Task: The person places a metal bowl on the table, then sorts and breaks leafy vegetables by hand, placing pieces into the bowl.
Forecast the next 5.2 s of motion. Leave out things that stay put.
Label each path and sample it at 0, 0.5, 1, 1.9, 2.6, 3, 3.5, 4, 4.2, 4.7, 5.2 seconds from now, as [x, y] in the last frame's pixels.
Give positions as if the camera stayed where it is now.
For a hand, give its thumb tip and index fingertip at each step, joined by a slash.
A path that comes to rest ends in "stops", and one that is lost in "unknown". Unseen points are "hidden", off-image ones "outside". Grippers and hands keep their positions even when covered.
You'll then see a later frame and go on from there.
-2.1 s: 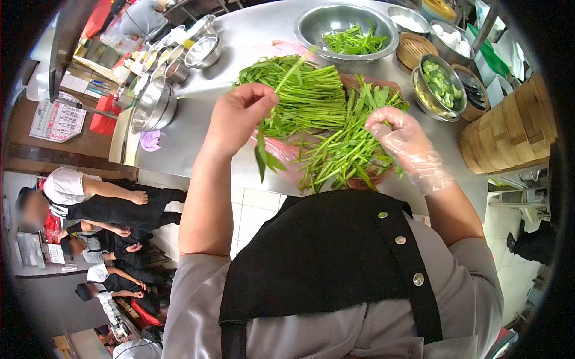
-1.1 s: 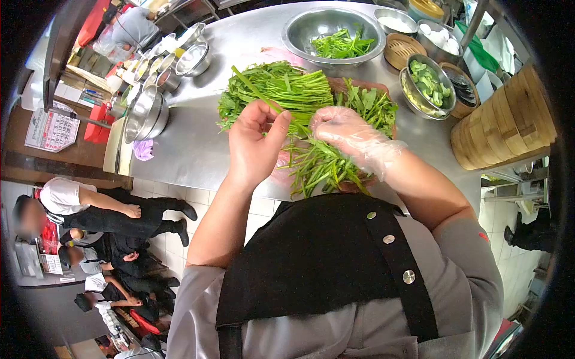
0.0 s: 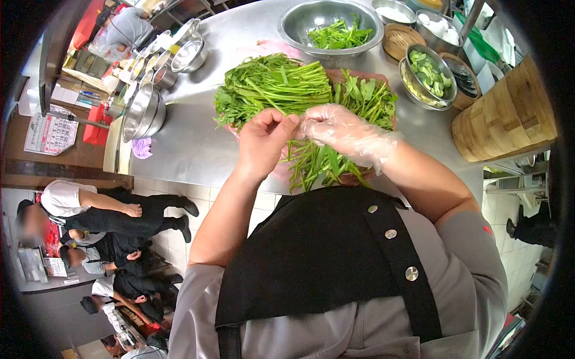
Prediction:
water spinach stalk: hidden hidden hidden [286, 88] [302, 103] hidden hidden hidden hidden hidden hidden
water spinach stalk: hidden hidden hidden hidden hidden hidden hidden [242, 61] [205, 44] [253, 89] [271, 100]
handful of leafy water spinach tips: [329, 156] [368, 109] [427, 123] [382, 135] [345, 149] [381, 130] [421, 129] [409, 135] [408, 134] [372, 142] [340, 145]
left hand: [293, 120]/[289, 126] [270, 107]/[264, 106] [290, 113]/[290, 106] [288, 89]/[294, 92] [313, 119]/[314, 115] [306, 135]/[306, 125] [296, 117]/[296, 112] [243, 67]/[238, 64] [208, 42]/[203, 47] [250, 81]/[244, 89] [275, 102]/[269, 106]
right hand: [303, 130]/[305, 136] [366, 70]/[363, 81] [424, 84]/[424, 96] [351, 105]/[345, 104] [317, 123]/[319, 123] [372, 97]/[367, 105] [440, 116]/[406, 98] [398, 86]/[396, 101] [396, 92]/[395, 104] [338, 116]/[335, 112] [310, 126]/[310, 128]

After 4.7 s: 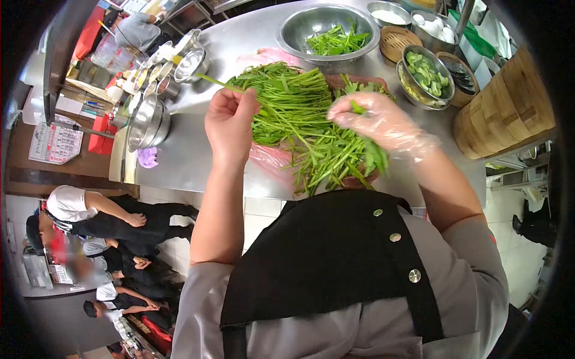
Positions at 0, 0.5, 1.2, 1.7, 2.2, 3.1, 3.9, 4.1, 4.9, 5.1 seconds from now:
water spinach stalk: [254, 97] [272, 107] hidden hidden hidden hidden hidden hidden hidden hidden
water spinach stalk: hidden hidden hidden [244, 90] [258, 102] [266, 133] hidden hidden hidden hidden
water spinach stalk: hidden hidden hidden hidden hidden hidden hidden [272, 123] [238, 98] [255, 106]
handful of leafy water spinach tips: [371, 144] [341, 148] [417, 118] [412, 131] [370, 141] [352, 141] [421, 136] [414, 139] [395, 138] [367, 138]
left hand: [251, 90]/[246, 98] [276, 109]/[270, 113] [305, 98]/[302, 86] [239, 91]/[239, 86] [269, 106]/[272, 117] [281, 121]/[290, 135] [281, 128]/[279, 121] [275, 124]/[275, 116] [230, 94]/[229, 90] [249, 102]/[249, 104]
right hand: [336, 120]/[334, 116] [310, 132]/[311, 133] [413, 74]/[407, 83] [404, 85]/[401, 94] [338, 124]/[336, 122] [339, 111]/[338, 113] [419, 95]/[414, 106] [411, 96]/[406, 106] [377, 95]/[376, 102] [337, 116]/[341, 113]

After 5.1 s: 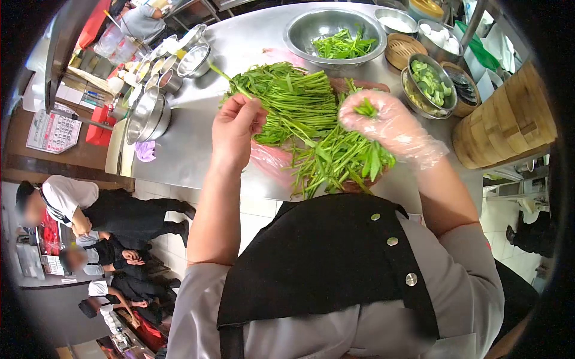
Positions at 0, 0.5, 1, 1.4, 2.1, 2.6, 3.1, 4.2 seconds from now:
water spinach stalk: [261, 105] [266, 104] [269, 99] [268, 110] [225, 117] [322, 161] hidden hidden
handful of leafy water spinach tips: [372, 144] [336, 158] [342, 155] [340, 147] [394, 127] [413, 126] [430, 110] [313, 53]
left hand: [255, 100]/[254, 103] [265, 102]/[263, 107] [276, 103]/[270, 105] [290, 112]/[283, 108] [235, 115]/[236, 116] [285, 113]/[285, 98] [232, 148]/[225, 143] [227, 163]/[224, 159]
right hand: [344, 119]/[347, 117] [306, 132]/[304, 126] [310, 130]/[308, 128] [319, 116]/[316, 114] [388, 87]/[381, 91] [401, 89]/[395, 94] [423, 70]/[421, 66] [355, 115]/[352, 105]

